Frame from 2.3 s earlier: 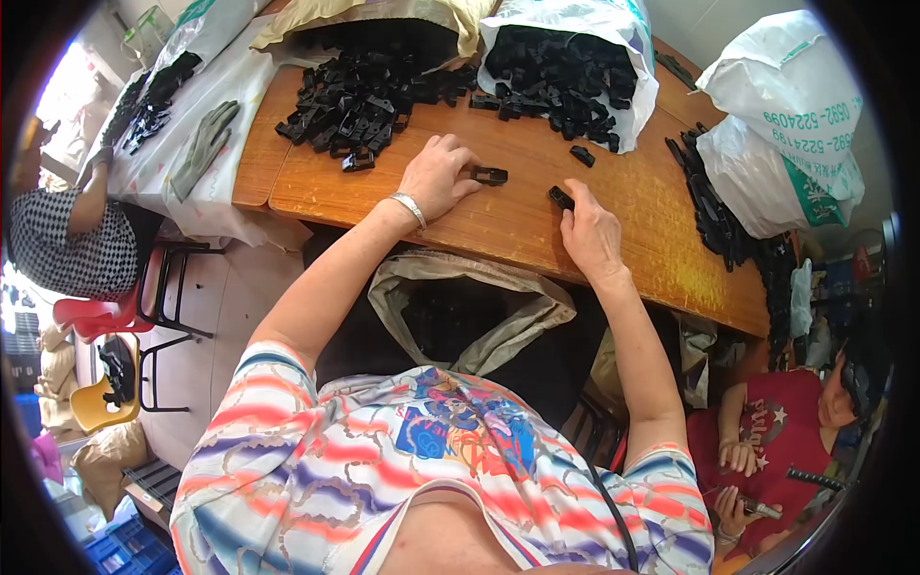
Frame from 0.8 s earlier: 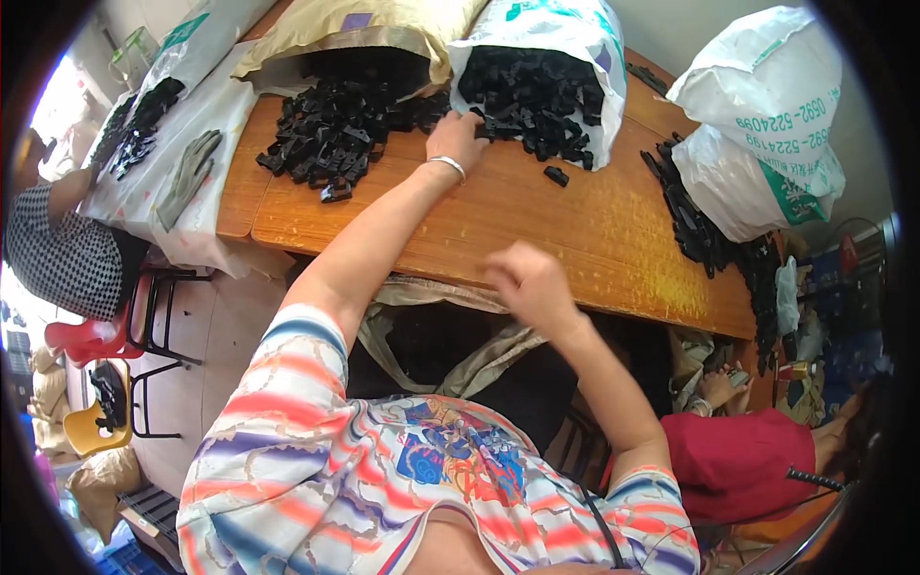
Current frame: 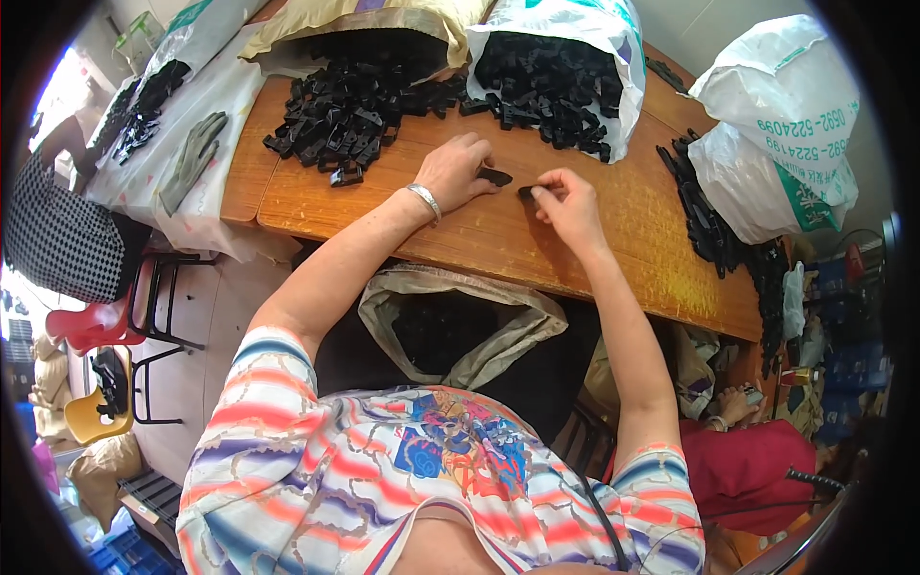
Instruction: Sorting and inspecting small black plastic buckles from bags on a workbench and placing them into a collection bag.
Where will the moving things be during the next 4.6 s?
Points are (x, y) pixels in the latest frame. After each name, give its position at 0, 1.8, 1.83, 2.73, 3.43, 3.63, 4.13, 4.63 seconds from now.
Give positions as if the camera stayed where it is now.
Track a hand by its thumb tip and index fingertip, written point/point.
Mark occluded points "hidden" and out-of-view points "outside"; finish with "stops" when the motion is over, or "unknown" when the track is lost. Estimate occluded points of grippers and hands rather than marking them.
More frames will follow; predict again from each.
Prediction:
black plastic buckle frame: (494, 177) (515, 172) (516, 177) (487, 194) hidden hidden hidden hidden
black plastic buckle insert: (528, 193) (533, 199) (537, 199) (498, 202) hidden hidden hidden hidden
black plastic buckle frame: hidden hidden hidden hidden (502, 134) (508, 172) (497, 191) (497, 192)
black plastic buckle insert: hidden hidden hidden hidden hidden (568, 144) (534, 172) (526, 185)
left hand: (492, 185)/(485, 164) (505, 177)/(496, 165) (504, 181)/(498, 168) (482, 199)/(484, 184) (492, 138)/(499, 128) (499, 163)/(503, 158) (480, 187)/(484, 175) (484, 194)/(492, 178)
right hand: (536, 190)/(540, 182) (537, 211)/(539, 194) (539, 210)/(541, 194) (506, 211)/(501, 190) (551, 198)/(550, 192) (568, 152)/(567, 138) (537, 175)/(539, 165) (534, 191)/(521, 176)

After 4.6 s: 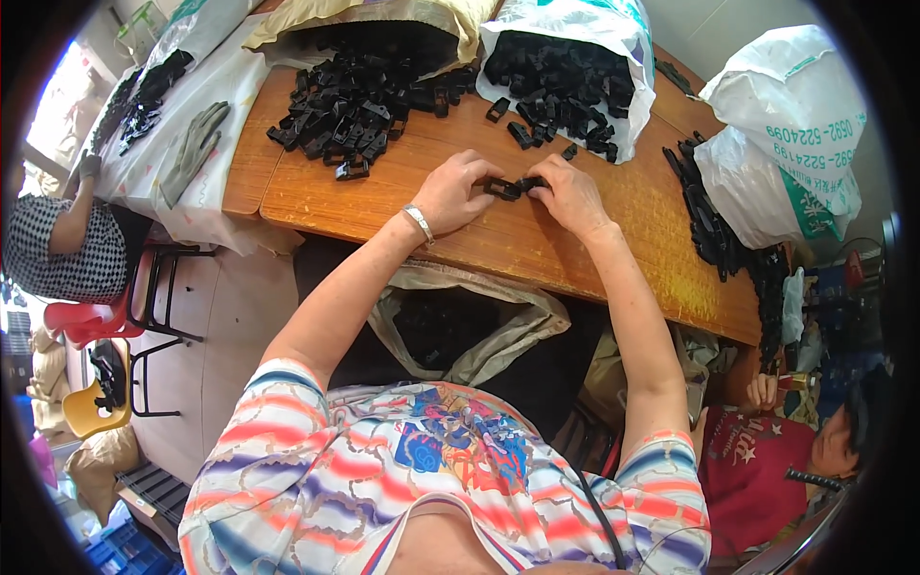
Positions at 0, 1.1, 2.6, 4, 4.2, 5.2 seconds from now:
black plastic buckle insert: (530, 183) (511, 191) hidden hidden hidden hidden
black plastic buckle frame: hidden hidden (504, 165) (501, 176) (505, 184) hidden
black plastic buckle insert: (520, 135) (520, 135) (530, 127) (511, 184) (513, 189) hidden
black plastic buckle frame: (497, 109) (497, 109) (497, 109) (497, 109) (497, 109) (509, 190)
left hand: (489, 191)/(498, 174) (489, 196)/(490, 178) (495, 152)/(491, 154) (500, 188)/(504, 171) (492, 183)/(505, 173) (494, 197)/(498, 179)
right hand: (538, 188)/(526, 174) (507, 198)/(508, 181) (531, 132)/(537, 126) (515, 195)/(515, 183) (520, 192)/(521, 179) (566, 161)/(567, 151)

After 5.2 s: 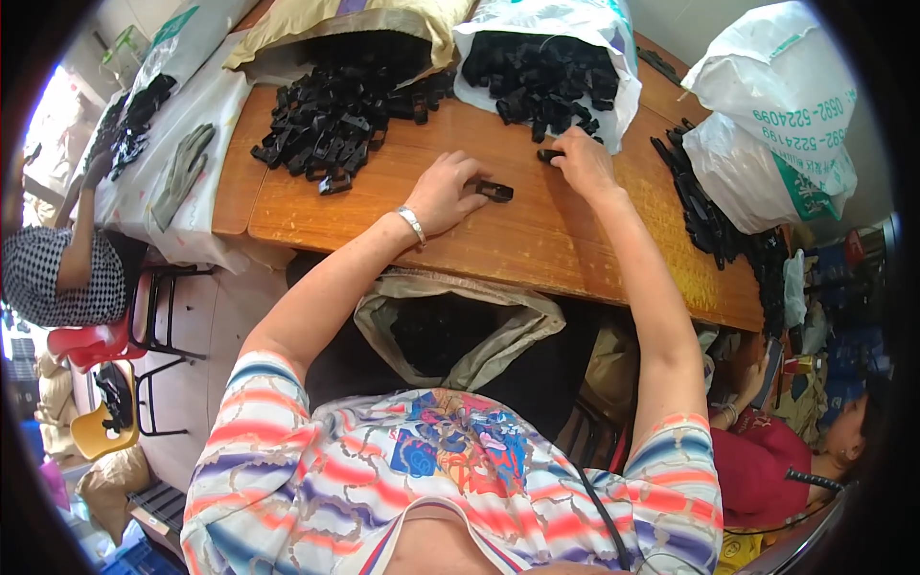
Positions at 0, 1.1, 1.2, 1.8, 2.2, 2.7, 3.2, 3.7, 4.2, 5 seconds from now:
black plastic buckle frame: (494, 191) (502, 205) (478, 253) hidden hidden hidden hidden hidden hidden hidden
black plastic buckle insert: (549, 155) (512, 207) (489, 253) hidden hidden hidden hidden hidden hidden hidden
handful of black plastic buckles: (328, 155) (328, 155) (328, 155) (443, 144) (451, 143) (451, 143) (451, 143) (451, 143) (451, 143) hidden
black plastic buckle frame: hidden hidden hidden hidden (424, 179) (458, 202) (455, 199) (454, 197) (446, 197) hidden
black plastic buckle insert: hidden hidden hidden hidden (541, 132) (540, 138) (499, 206) (470, 197) (455, 200) hidden
black plastic buckle frame: hidden hidden hidden (458, 144) (483, 151) stops
left hand: (481, 199)/(484, 181) (465, 200)/(471, 175) (400, 188)/(395, 148) (425, 164)/(420, 128) (420, 187)/(424, 162) (447, 209)/(448, 190) (439, 207)/(437, 186) (444, 207)/(440, 190) (444, 205)/(442, 189) (440, 200)/(439, 195)
right hand: (553, 158)/(554, 147) (517, 214)/(514, 196) (497, 260)/(494, 240) (458, 343)/(452, 328) (549, 169)/(544, 162) (542, 142)/(541, 131) (503, 202)/(507, 196) (472, 203)/(469, 190) (459, 213)/(465, 196) (503, 170)/(503, 158)

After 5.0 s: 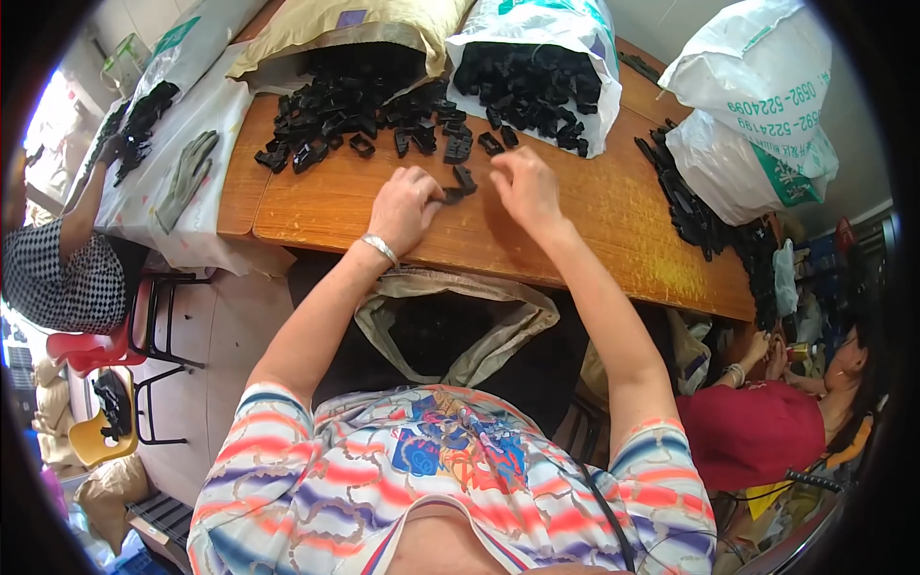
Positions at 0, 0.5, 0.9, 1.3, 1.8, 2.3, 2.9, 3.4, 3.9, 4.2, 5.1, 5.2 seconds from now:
black plastic buckle frame: (450, 194) (463, 213) (457, 208) (455, 210) (456, 241) hidden hidden hidden hidden hidden hidden hidden
black plastic buckle insert: (509, 137) (518, 149) (471, 207) (463, 211) (464, 247) hidden hidden hidden hidden hidden hidden hidden
black plastic buckle frame: (464, 178) (468, 180) (468, 180) (468, 180) (468, 180) (458, 198) (482, 210) (484, 206) (478, 228) hidden hidden hidden
black plastic buckle insert: hidden hidden hidden hidden hidden hidden (550, 165) (498, 208) (487, 232) hidden hidden hidden
black plastic buckle frame: (490, 144) (490, 144) (490, 144) (490, 144) (490, 144) (490, 144) (490, 144) (490, 144) (490, 144) (491, 174) (468, 196) (469, 201)
black plastic buckle insert: hidden hidden hidden hidden hidden hidden (583, 147) (583, 147) (583, 147) (583, 147) (544, 168) (521, 188)
left hand: (436, 203)/(435, 198) (451, 220)/(451, 203) (450, 217)/(449, 198) (451, 218)/(449, 200) (434, 200)/(447, 188) (453, 190)/(450, 187) (469, 217)/(479, 195) (473, 211)/(474, 195) (459, 198)/(471, 191) (472, 177)/(484, 166) (474, 215)/(474, 193) (469, 212)/(468, 188)
right hand: (495, 173)/(495, 162) (518, 154)/(524, 141) (476, 215)/(473, 200) (472, 216)/(464, 200) (469, 252)/(461, 233) (548, 190)/(544, 184) (550, 174)/(557, 164) (498, 214)/(497, 199) (493, 239)/(489, 219) (467, 315)/(462, 299) (534, 176)/(531, 161) (516, 189)/(515, 175)

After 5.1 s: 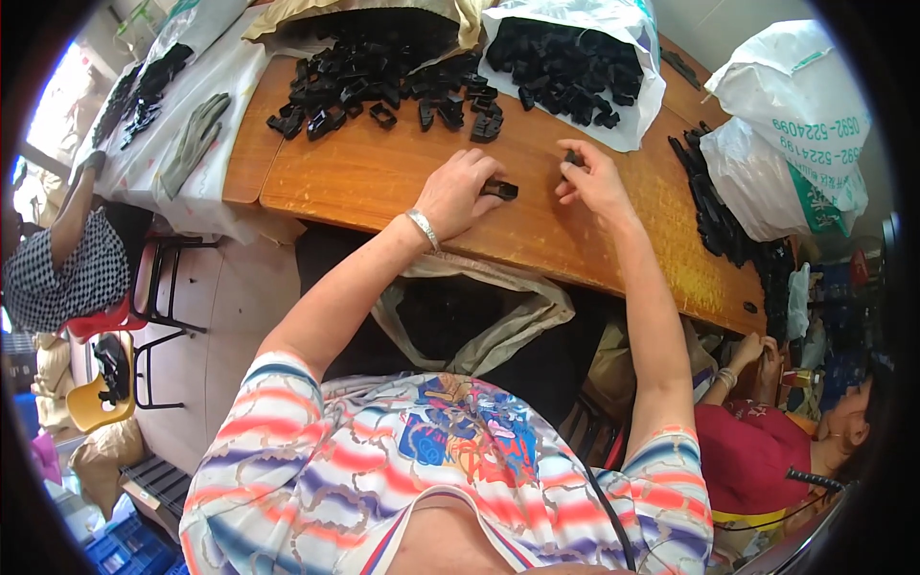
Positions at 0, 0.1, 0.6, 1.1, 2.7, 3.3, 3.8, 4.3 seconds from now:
black plastic buckle frame: (499, 188) (496, 189) (498, 188) (495, 189) (481, 197) (493, 225) (482, 278) hidden
black plastic buckle insert: (574, 158) (548, 177) (549, 204) (509, 192) (490, 202) (502, 233) (490, 284) hidden
left hand: (495, 199)/(497, 177) (490, 195)/(491, 171) (487, 196)/(485, 178) (489, 197)/(486, 181) (478, 209)/(483, 178) (488, 232)/(484, 214) (492, 185)/(487, 174) (497, 141)/(506, 132)
right hand: (561, 164)/(559, 148) (541, 177)/(542, 161) (555, 211)/(558, 196) (515, 198)/(513, 186) (494, 207)/(502, 192) (499, 239)/(507, 225) (481, 291)/(488, 271) (521, 228)/(519, 222)

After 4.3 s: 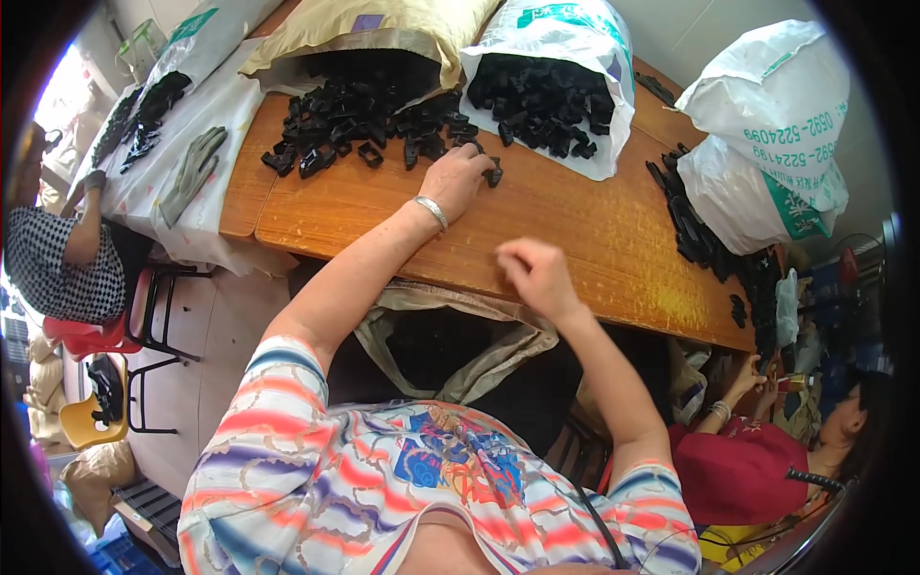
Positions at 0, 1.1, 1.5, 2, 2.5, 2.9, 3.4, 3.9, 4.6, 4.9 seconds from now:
black plastic buckle frame: (489, 172) (472, 207) (472, 209) (469, 208) (465, 212) (467, 250) hidden hidden hidden hidden
black plastic buckle insert: hidden (523, 198) (519, 201) (481, 200) (473, 214) (473, 253) hidden hidden hidden hidden
black plastic buckle frame: hidden (498, 172) (498, 172) (498, 172) (498, 172) (498, 172) (495, 185) (474, 194) stops
black plastic buckle insert: hidden (509, 150) (509, 150) (509, 150) (509, 150) (509, 150) (509, 150) (515, 169) (486, 192) (484, 192)
left hand: (479, 175)/(487, 166) (459, 212)/(462, 188) (458, 212)/(458, 192) (457, 216)/(458, 198) (460, 219)/(459, 202) (441, 198)/(458, 189) (487, 179)/(494, 174) (465, 197)/(467, 181) stops
right hand: (503, 258)/(501, 253) (527, 192)/(534, 205) (531, 198)/(521, 188) (481, 212)/(484, 196) (482, 227)/(479, 199) (474, 266)/(477, 244) (512, 191)/(510, 186) (514, 169)/(514, 162) (486, 198)/(483, 184) (485, 197)/(481, 183)

